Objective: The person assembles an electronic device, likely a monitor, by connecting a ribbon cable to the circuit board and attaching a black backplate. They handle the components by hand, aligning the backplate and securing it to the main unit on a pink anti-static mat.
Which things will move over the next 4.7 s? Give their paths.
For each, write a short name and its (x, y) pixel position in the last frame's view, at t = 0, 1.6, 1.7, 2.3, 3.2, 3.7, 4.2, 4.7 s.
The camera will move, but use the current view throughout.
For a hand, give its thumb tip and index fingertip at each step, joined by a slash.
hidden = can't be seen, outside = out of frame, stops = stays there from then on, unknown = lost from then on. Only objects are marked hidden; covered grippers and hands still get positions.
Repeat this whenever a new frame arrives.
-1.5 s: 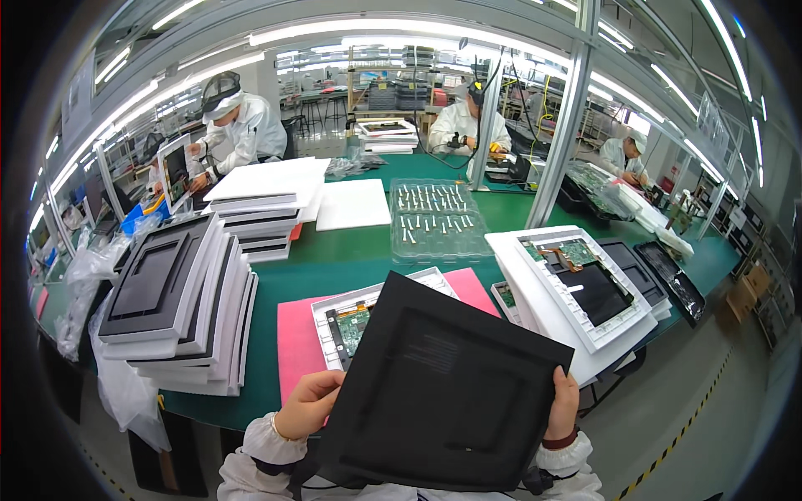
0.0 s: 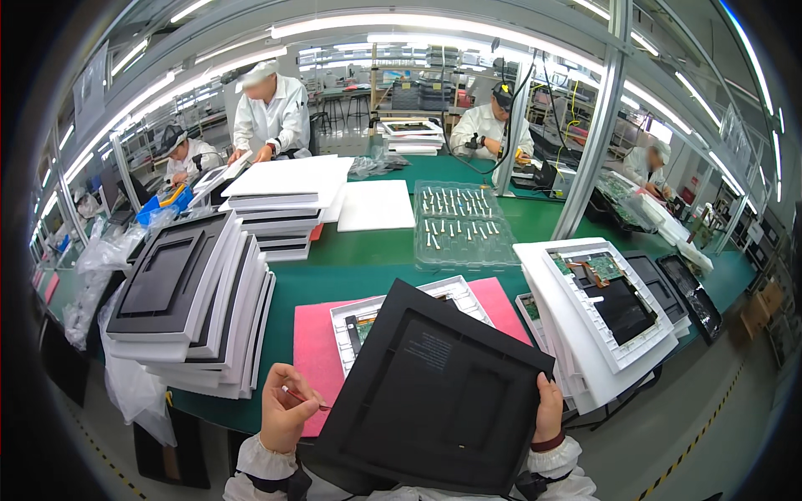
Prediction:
black plastic backplate: (441, 391) (404, 421) (404, 421) (398, 412) (420, 340) (421, 340) (414, 338) (410, 335)
red and black wire with white connector: (313, 402) hidden hidden hidden (348, 379) (340, 374) (344, 375) (338, 367)
left hand: (316, 401)/(300, 390) (312, 465)/(301, 472) (313, 466)/(300, 472) (322, 480)/(300, 487) (355, 366)/(347, 381) (336, 335)/(338, 373) (342, 357)/(344, 364) (331, 342)/(336, 364)
right hand: (544, 374)/(526, 370) (498, 382)/(482, 369) (498, 385)/(482, 367) (509, 413)/(509, 385) (515, 334)/(509, 319) (490, 348)/(486, 335) (423, 408)/(420, 392) (417, 402)/(422, 390)

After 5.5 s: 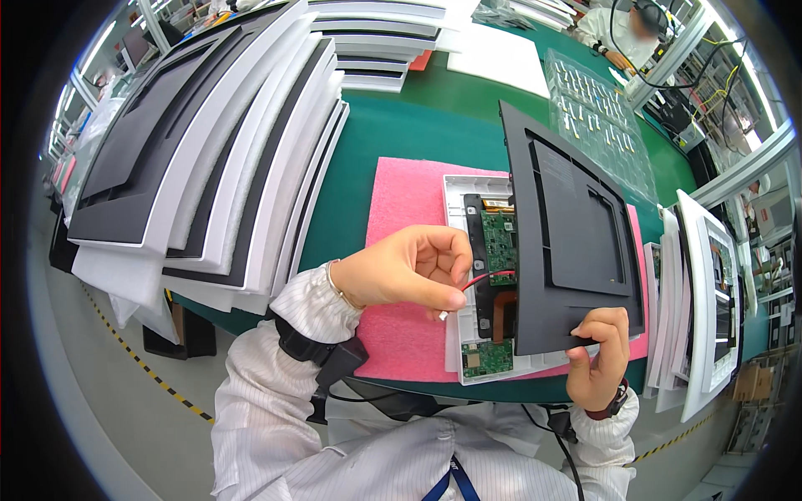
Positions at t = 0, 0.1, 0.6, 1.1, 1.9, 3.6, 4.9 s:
black plastic backplate: (576, 232) (578, 230) (577, 235) (576, 245) (582, 245) (565, 242) (560, 237)
red and black wire with white connector: (474, 282) (483, 284) (456, 261) (451, 237) (445, 236) (411, 265) (471, 262)
left hand: (463, 306)/(451, 281) (471, 319)/(459, 292) (467, 279)/(466, 261) (430, 239)/(442, 234) (432, 231)/(436, 226) (382, 247)/(385, 270) (459, 295)/(458, 276)
right hand: (562, 344)/(579, 334) (564, 342)/(580, 331) (548, 345)/(568, 330) (537, 340)/(556, 326) (535, 340)/(555, 325) (529, 343)/(544, 329) (539, 346)/(555, 331)

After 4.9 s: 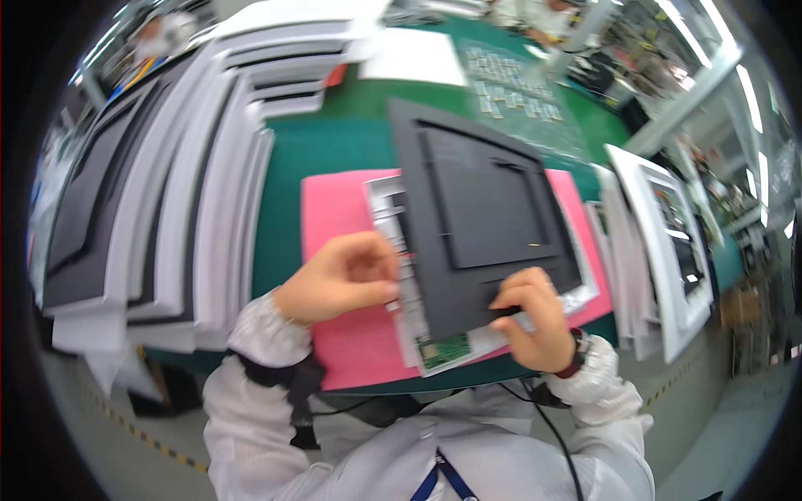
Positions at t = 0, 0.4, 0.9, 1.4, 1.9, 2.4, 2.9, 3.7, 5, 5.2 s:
black plastic backplate: (486, 215) (482, 218) (482, 232) (484, 237) (495, 235) (500, 232) (505, 233) (503, 236) (506, 225) (502, 225)
red and black wire with white connector: (401, 259) (391, 274) (390, 286) (390, 298) (372, 290) (397, 292) (394, 290) (376, 301) (414, 285) (419, 282)
left hand: (396, 292)/(392, 275) (405, 293)/(397, 279) (406, 304)/(397, 288) (406, 319)/(373, 292) (374, 297)/(385, 275) (379, 305)/(389, 299) (379, 310)/(371, 297) (379, 319)/(368, 313) (414, 297)/(403, 286) (422, 301)/(405, 287)
right hand: (491, 323)/(502, 306) (486, 326)/(501, 306) (487, 331)/(501, 312) (483, 337)/(491, 323) (488, 341)/(502, 323) (502, 338)/(516, 319) (498, 339)/(512, 322) (486, 341)/(502, 324) (511, 334)/(524, 315) (509, 337)/(522, 318)

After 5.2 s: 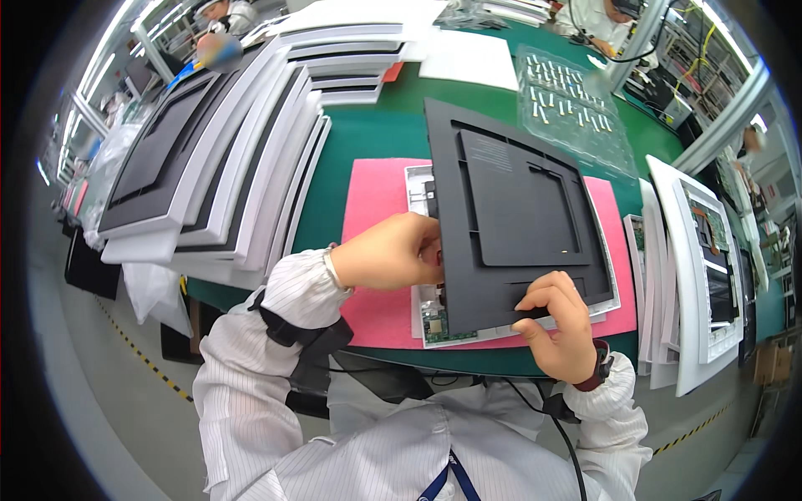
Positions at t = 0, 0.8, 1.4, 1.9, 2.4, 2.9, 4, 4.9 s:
left hand: (439, 276)/(427, 262) (430, 292)/(425, 278) (421, 292)/(434, 265) (412, 298)/(421, 272) (416, 292)/(424, 275) (418, 291)/(433, 273) (433, 270)/(443, 257) (429, 267)/(439, 249)
right hand: (512, 324)/(527, 308) (505, 327)/(518, 313) (491, 327)/(506, 310) (489, 327)/(505, 311) unknown

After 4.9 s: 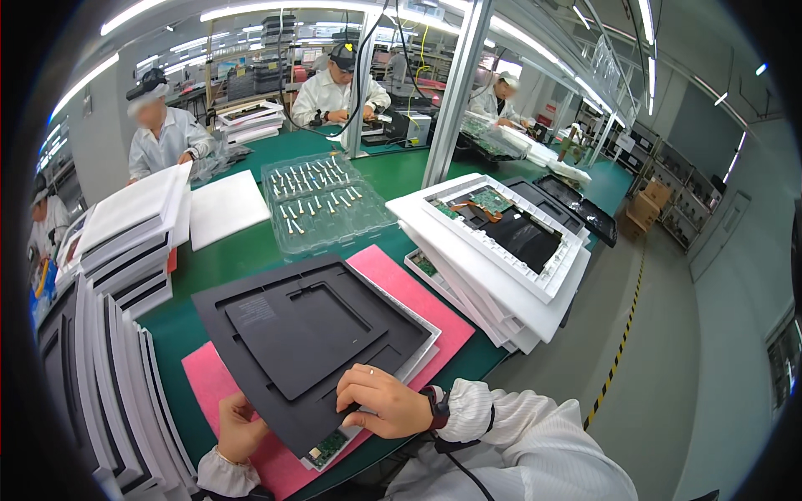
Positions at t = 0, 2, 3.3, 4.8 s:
left hand: (280, 414)/(277, 396) (279, 413)/(274, 393) (292, 418)/(280, 408) (305, 428)/(296, 415)
right hand: (345, 424)/(346, 408) (346, 428)/(345, 412) (363, 423)/(363, 404) (363, 415)/(366, 400)

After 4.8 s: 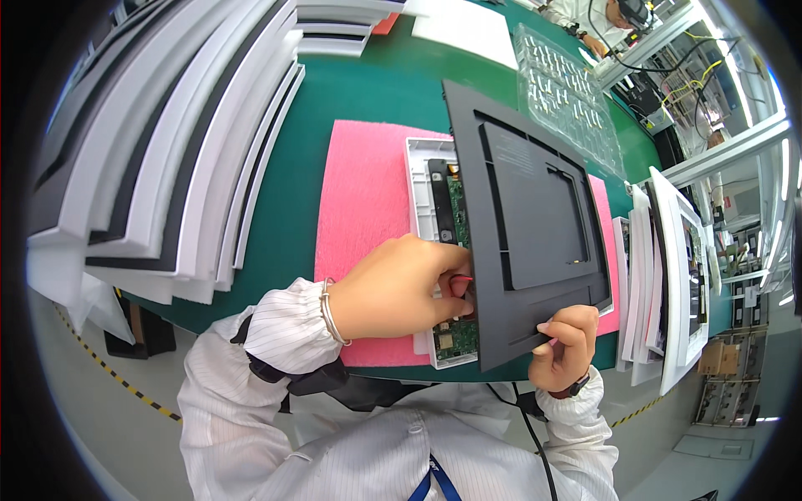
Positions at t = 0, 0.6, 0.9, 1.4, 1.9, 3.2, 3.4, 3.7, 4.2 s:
red and black wire with white connector: (461, 281) (418, 302) (407, 293) (409, 298) (419, 300) (430, 295) (437, 298) (435, 299) (451, 290)
left hand: (457, 308)/(456, 284) (453, 282)/(466, 256) (445, 233)/(449, 254) (449, 243)/(458, 248) (450, 260)/(455, 262) (450, 261)/(449, 262) (443, 293)/(436, 284) (450, 302)/(437, 289) (439, 295)/(434, 294)
right hand: (526, 338)/(542, 326) (514, 333)/(532, 320) (505, 332)/(523, 318) (508, 334)/(525, 322) (509, 335)/(523, 323) (525, 331)/(534, 318) stops

